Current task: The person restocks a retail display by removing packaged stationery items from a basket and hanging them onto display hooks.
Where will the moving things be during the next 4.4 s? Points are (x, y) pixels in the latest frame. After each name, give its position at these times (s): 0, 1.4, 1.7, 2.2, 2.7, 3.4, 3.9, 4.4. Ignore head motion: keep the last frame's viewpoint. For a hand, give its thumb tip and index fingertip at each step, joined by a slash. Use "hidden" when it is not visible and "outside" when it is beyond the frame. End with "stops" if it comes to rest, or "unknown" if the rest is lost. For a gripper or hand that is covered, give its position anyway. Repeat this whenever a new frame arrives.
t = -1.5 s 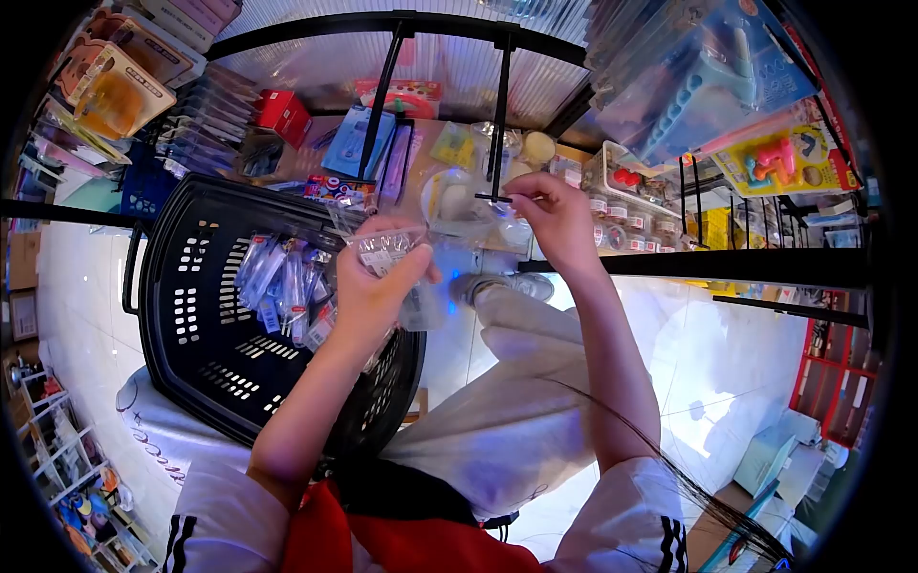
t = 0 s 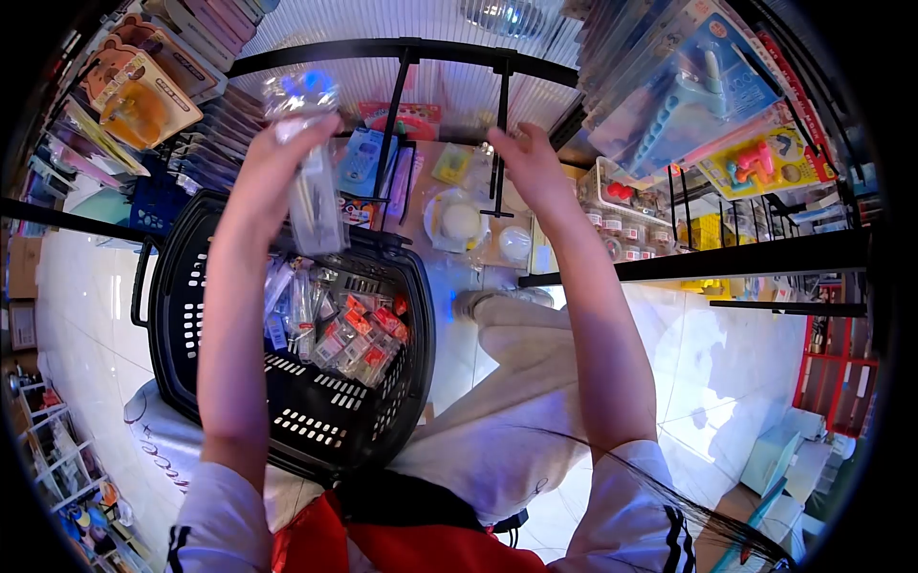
clear plastic stationery pack: (310, 165) (327, 156) (321, 160) (296, 166) (278, 178) (356, 298) (504, 277) (529, 239)
clear plastic stationery pack: (488, 169) (514, 190) (509, 194) (516, 188) (522, 181) stops
black metal display hook: (501, 136) (543, 139) (544, 140) (543, 148) stops
black metal display hook: (393, 126) (393, 126) (393, 126) (393, 126) (418, 111) (424, 135) stops
left hand: (327, 115)/(332, 110) (349, 123)/(357, 116) (340, 125)/(351, 120) (307, 129)/(321, 125) (284, 138)/(300, 133) (343, 239)/(376, 250) (506, 246)/(507, 248) (523, 197)/(525, 201)
right hand: (499, 134)/(516, 128) (539, 124)/(534, 135) (541, 126)/(535, 134) (425, 134)/(460, 115) (398, 93)/(400, 92) (433, 163)/(430, 149) (529, 256)/(520, 254) (547, 212)/(542, 207)

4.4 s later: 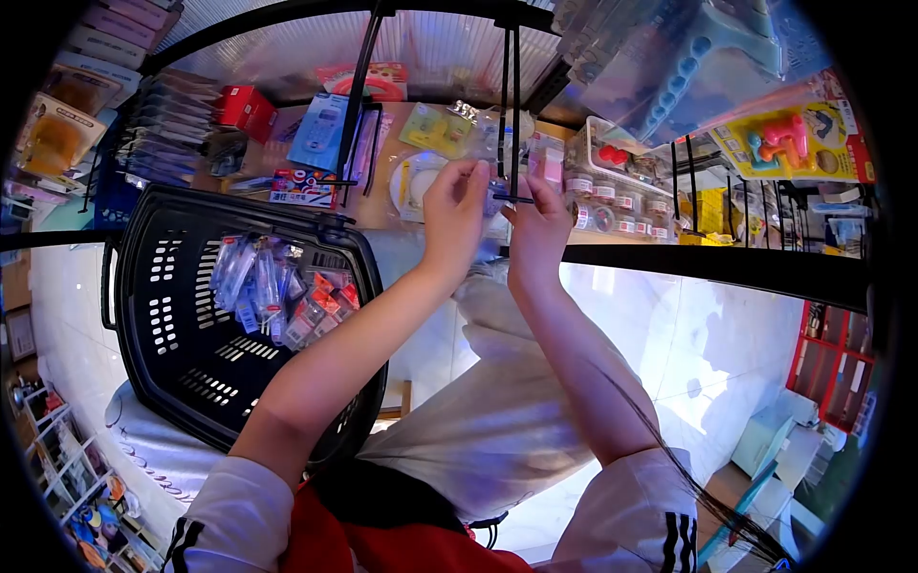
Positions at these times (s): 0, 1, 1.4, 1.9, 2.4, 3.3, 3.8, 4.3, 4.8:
clear plastic stationery pack: (495, 215) (469, 157) stops
bunch of red-topped clear packs: (318, 308) (330, 316) (331, 320) (263, 325) (361, 308) (347, 297) (321, 304) (324, 283) (330, 281)
left hand: (484, 165)/(489, 169) (326, 342)/(298, 304) (323, 345)/(304, 306) (240, 310)/(273, 306) (325, 335)/(314, 310) (332, 330)/(324, 314) (324, 293)/(326, 292) (337, 324)/(333, 308) (363, 319)/(366, 312)
right hand: (517, 182)/(511, 176) (504, 199)/(493, 189) (472, 192)/(458, 183) (279, 326)/(298, 279) (332, 285)/(337, 293) (321, 266)/(322, 276) (294, 293)/(303, 280) (302, 265)/(298, 266) (304, 264)/(298, 267)

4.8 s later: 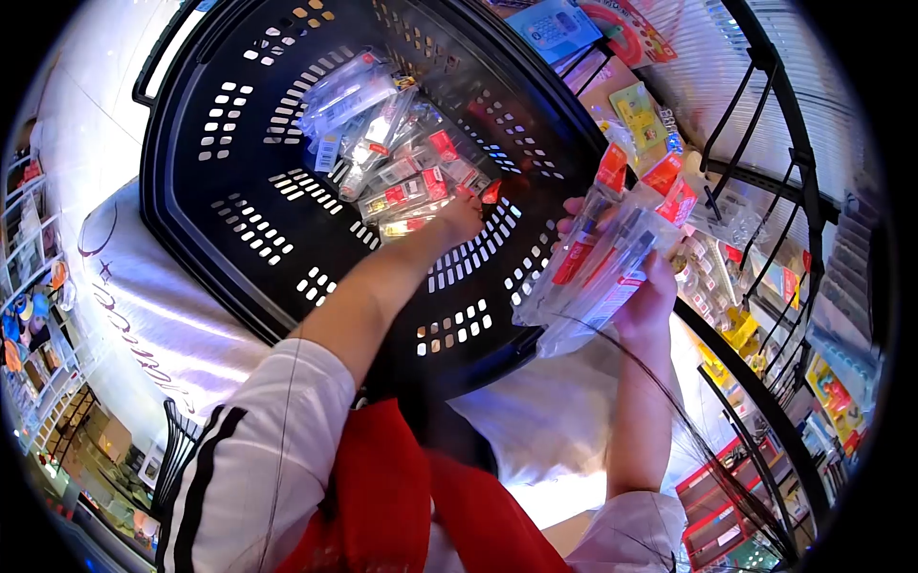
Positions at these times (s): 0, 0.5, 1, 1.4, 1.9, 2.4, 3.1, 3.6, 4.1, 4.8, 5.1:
clear pack with red header: hidden hidden hidden hidden hidden (614, 347) (557, 284) (558, 309) (587, 259) (665, 254) (689, 186)
clear pack with red header: hidden hidden hidden hidden hidden hidden hidden hidden (369, 220) (400, 202) (449, 176)
clear pack with red header: hidden hidden hidden hidden hidden (491, 236) (475, 192) (468, 176) (439, 224) (452, 212) (490, 187)
clear pack with red header: hidden hidden hidden hidden (467, 210) (526, 124) (455, 95) (479, 109) (513, 100) (531, 108) (546, 94)
bunch of red-topped clear packs: (610, 255) (601, 276) (662, 289) (638, 262) (572, 327) hidden hidden hidden hidden hidden hidden
left hand: (463, 230)/(468, 223) (537, 161)/(538, 149) (489, 184)/(492, 183) (477, 206)/(482, 193) (500, 241)/(516, 192) (536, 281)/(526, 201) (463, 242)/(464, 130) (458, 207)/(498, 142) (304, 211)/(473, 134) (343, 234)/(520, 120) (410, 206)/(533, 114)
right hand: (660, 258)/(595, 217) (629, 318)/(570, 236) (739, 332)/(675, 266) (685, 296)/(631, 238) (637, 350)/(583, 264) (650, 279)/(648, 202) (656, 182)/(586, 123) (653, 198)/(621, 147) (553, 267)/(666, 110) (679, 234)/(678, 238) (708, 180)/(705, 182)

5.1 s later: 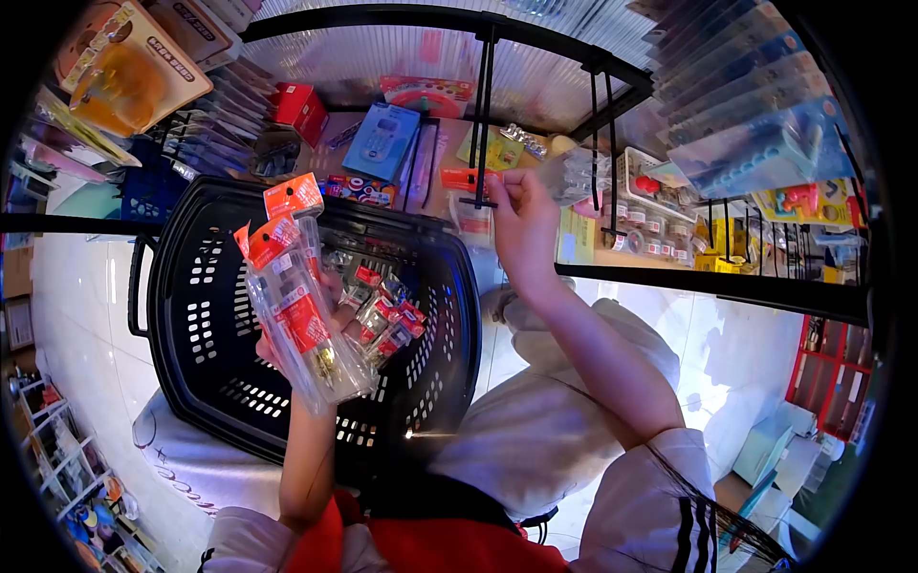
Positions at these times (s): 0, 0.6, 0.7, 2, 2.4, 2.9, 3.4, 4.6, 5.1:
clear pack with red header: (470, 203) (483, 79) (485, 72) stops
clear pack with red header: (281, 322) (316, 320) (314, 331) (496, 239) (480, 234) (470, 204) (485, 73) stops
clear pack with red header: (306, 315) (344, 305) (347, 315) (353, 329) (369, 326) (367, 319) (353, 313) (479, 323) (503, 242)
clear pack with red header: (304, 251) (337, 239) (339, 248) (342, 269) (369, 267) (366, 264) (354, 257) (380, 306) (380, 281)
clear pack with red header: hidden hidden hidden hidden hidden hidden hidden (349, 329) (349, 300)
left hand: (268, 345)/(313, 261) (295, 337)/(349, 260) (294, 345)/(345, 267) (330, 324)/(359, 280) (357, 325)/(386, 285) (353, 317)/(380, 282) (342, 318)/(369, 280) (394, 344)/(372, 294) (397, 315)/(381, 270)
right hand: (492, 181)/(494, 183) (502, 69)/(494, 75) (505, 62)/(503, 53) (503, 212)/(497, 217) (490, 204)/(486, 215) (488, 172)/(477, 172) (494, 57)/(486, 69) (486, 257)/(474, 250) (495, 190)/(503, 195)

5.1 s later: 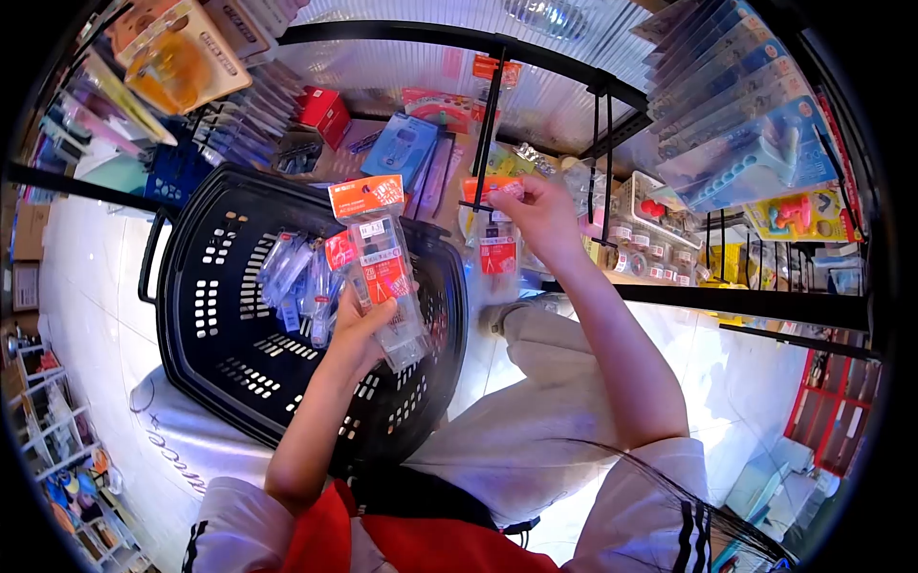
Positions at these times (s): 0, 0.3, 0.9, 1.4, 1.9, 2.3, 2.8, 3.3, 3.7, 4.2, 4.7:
clear pack with red header: (496, 244) (494, 224) (488, 103) (486, 104) (486, 104) (486, 104) (486, 104) hidden hidden hidden hidden
clear pack with red header: (382, 272) (385, 262) (388, 270) (430, 281) (502, 269) (476, 223) (472, 182) (487, 106) stops
clear pack with red header: (351, 286) (354, 278) (361, 283) (387, 319) (388, 290) (425, 208) (429, 170) (441, 108) (436, 270) (494, 279) (496, 269)
left hand: (393, 304)/(384, 264) (398, 295)/(391, 252) (381, 299)/(386, 256) (406, 327)/(402, 288) (408, 279)/(404, 249) (453, 196)/(445, 172) (460, 161)/(457, 140) (446, 72)/(445, 71) (432, 217)/(440, 216) (485, 240)/(479, 228) (513, 250)/(485, 207)
right hand: (493, 197)/(501, 203) (483, 194)/(497, 193) (498, 92)/(497, 97) (508, 191)/(462, 198) (517, 204)/(507, 207) (483, 175)/(480, 173) (495, 151)/(495, 147) (518, 130)/(515, 125) (496, 195)/(480, 203) (511, 216)/(509, 219) (495, 228)/(496, 225)

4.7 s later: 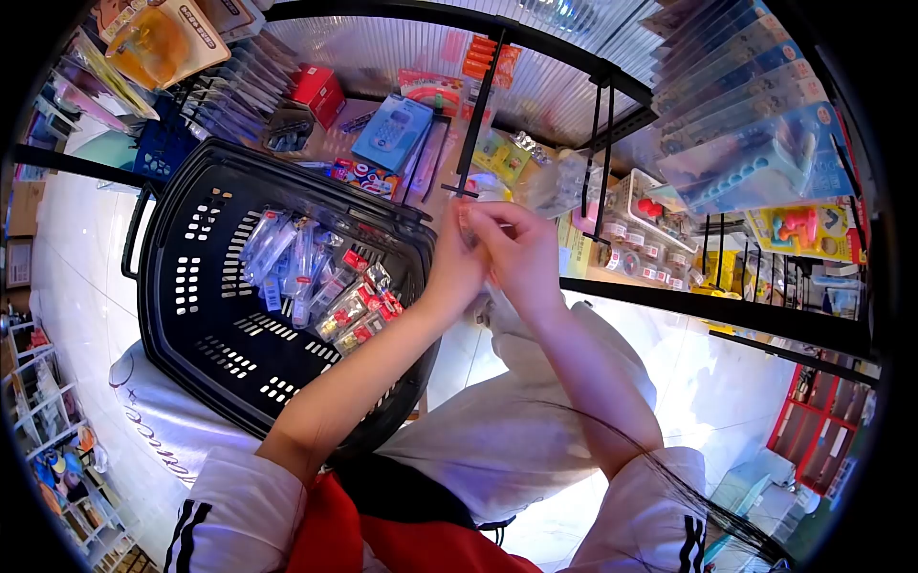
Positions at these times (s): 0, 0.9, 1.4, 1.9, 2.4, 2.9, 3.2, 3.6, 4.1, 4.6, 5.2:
clear pack with red header: (480, 258) (459, 204) (464, 141) (477, 102) stops
bunch of red-topped clear packs: (359, 308) (359, 308) (359, 308) (359, 308) (359, 308) (355, 308) (361, 302) (370, 332) (343, 314) (277, 323) (276, 313)
clear pack with red header: hidden hidden hidden hidden hidden hidden hidden hidden hidden (359, 316) (467, 219)
left hand: (498, 239)/(472, 193) (442, 176)/(445, 172) (464, 107)/(464, 105) (406, 67)/(406, 62) (342, 309)/(327, 274) (347, 329)/(338, 306) (360, 330)/(359, 313) (381, 350)/(380, 345) (348, 324)/(353, 325) (271, 342)/(324, 324) (247, 296)/(302, 281)
right hand: (479, 215)/(481, 212) (471, 170)/(472, 171) (483, 140)/(494, 130) (502, 147)/(487, 145) (509, 177)/(492, 183) (485, 166)/(464, 168) (488, 162)/(467, 168) (492, 163)/(469, 162) (522, 183)/(491, 183) (370, 253)/(352, 250) (474, 202)/(477, 195)

